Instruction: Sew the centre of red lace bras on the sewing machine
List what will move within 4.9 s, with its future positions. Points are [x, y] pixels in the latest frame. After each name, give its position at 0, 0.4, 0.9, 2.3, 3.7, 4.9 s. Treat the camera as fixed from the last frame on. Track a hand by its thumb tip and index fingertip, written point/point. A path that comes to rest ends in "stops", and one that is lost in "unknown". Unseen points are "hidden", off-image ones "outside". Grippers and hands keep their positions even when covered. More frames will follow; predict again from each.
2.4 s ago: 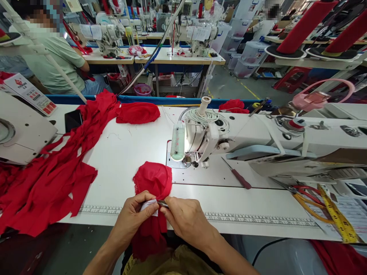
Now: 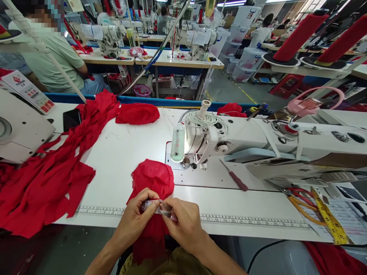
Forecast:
pink-handled thread snips: [169, 213] [172, 208] [172, 210] [176, 207] [169, 219] [169, 208]
right hand: [164, 206]/[163, 208] [168, 207]/[168, 200] [168, 206]/[167, 202] [166, 206]/[167, 203] [167, 213]/[160, 203] [166, 208]/[165, 210]

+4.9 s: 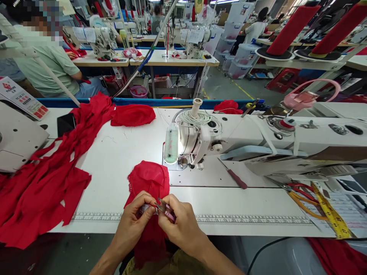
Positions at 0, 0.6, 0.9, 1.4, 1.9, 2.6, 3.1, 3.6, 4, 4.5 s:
pink-handled thread snips: [167, 212] [170, 209] [172, 204] [182, 202] [173, 213] [171, 211] [176, 207] [167, 221] [164, 226] [175, 213]
left hand: [156, 203]/[157, 209] [159, 209]/[156, 216] [160, 209]/[155, 217] [163, 201]/[163, 205] [163, 201]/[160, 209] [164, 202]/[162, 210] [165, 203]/[163, 210] [162, 202]/[160, 209] [160, 201]/[160, 209] [161, 203]/[162, 206]
right hand: [164, 212]/[163, 214] [162, 213]/[167, 216] [163, 208]/[169, 213] [172, 200]/[172, 197] [170, 212]/[169, 206] [169, 215]/[169, 218] [174, 206]/[171, 212] [165, 215]/[160, 213] [166, 220]/[158, 209] [163, 207]/[163, 210]

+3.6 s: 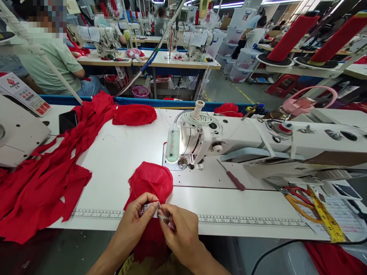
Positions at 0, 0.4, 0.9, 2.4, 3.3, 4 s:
red lace bra with white label: [150, 200] [150, 200] [151, 200] [143, 207] [147, 205] [147, 206]
pink-handled thread snips: [166, 219] [163, 224] [173, 212] [169, 202] [171, 206] [172, 208]
left hand: [162, 200]/[160, 207] [160, 200]/[159, 207] [160, 201]/[162, 205] [147, 207]/[148, 215] [152, 207]/[154, 214] [150, 216]/[156, 215]
right hand: [164, 213]/[159, 211] [165, 218]/[158, 208] [162, 205]/[162, 209] [158, 204]/[158, 207] [176, 204]/[168, 208] [176, 204]/[163, 210]

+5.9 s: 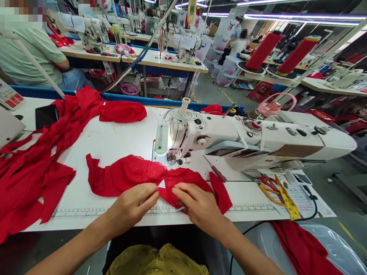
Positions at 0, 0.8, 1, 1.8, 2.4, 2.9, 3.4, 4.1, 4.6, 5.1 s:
pink-handled thread snips: [183, 209] [170, 205] [170, 204] [184, 203] [170, 205] [169, 204] [170, 205] [177, 203] [171, 208] [189, 212]
left hand: [147, 199]/[158, 197] [144, 200]/[159, 194] [145, 201]/[159, 194] [147, 202]/[160, 194] [148, 202]/[159, 194] [146, 212]/[157, 200] [153, 211]/[157, 199] [158, 205]/[159, 193] [160, 205]/[162, 195] [161, 205]/[162, 195]
right hand: [193, 199]/[175, 191] [175, 194]/[162, 192] [175, 195]/[161, 190] [194, 201]/[174, 189] [179, 198]/[162, 189] [178, 197]/[160, 187] [178, 195]/[159, 186] [186, 197]/[166, 186] [175, 198]/[164, 192] [196, 203]/[177, 192]

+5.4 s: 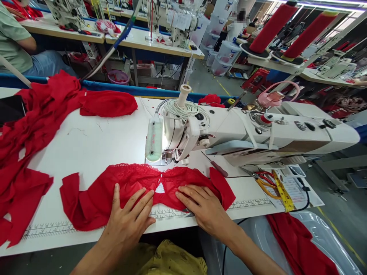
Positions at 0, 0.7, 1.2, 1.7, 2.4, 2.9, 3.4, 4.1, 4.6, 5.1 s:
pink-handled thread snips: [190, 215] [202, 160] [206, 165] stops
left hand: [156, 213]/[157, 199] [134, 198]/[144, 189] [150, 198]/[157, 180] [151, 201]/[158, 181] [151, 201]/[158, 180] [151, 200]/[157, 183] [144, 203]/[154, 197] [141, 210]/[153, 199] [135, 223]/[148, 211] [154, 214]/[153, 196]
right hand: [198, 203]/[176, 193] [201, 164]/[196, 156] [167, 203]/[163, 182] [167, 204]/[163, 180] [167, 204]/[163, 181] [165, 203]/[160, 199] [166, 200]/[157, 196] [164, 201]/[154, 193] [163, 202]/[155, 194] [162, 203]/[154, 194]

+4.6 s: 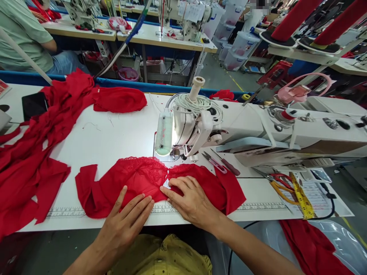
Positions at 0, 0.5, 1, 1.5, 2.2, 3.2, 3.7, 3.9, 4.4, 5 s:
left hand: [143, 214]/[156, 204] [161, 207]/[161, 190] [161, 200]/[162, 192] [161, 199]/[162, 192] [164, 201]/[165, 193] [159, 191]/[167, 174] stops
right hand: [170, 197]/[162, 188] [169, 197]/[161, 188] [185, 192]/[177, 182] [188, 193]/[181, 182] [179, 193]/[175, 177] [172, 197]/[169, 172] stops

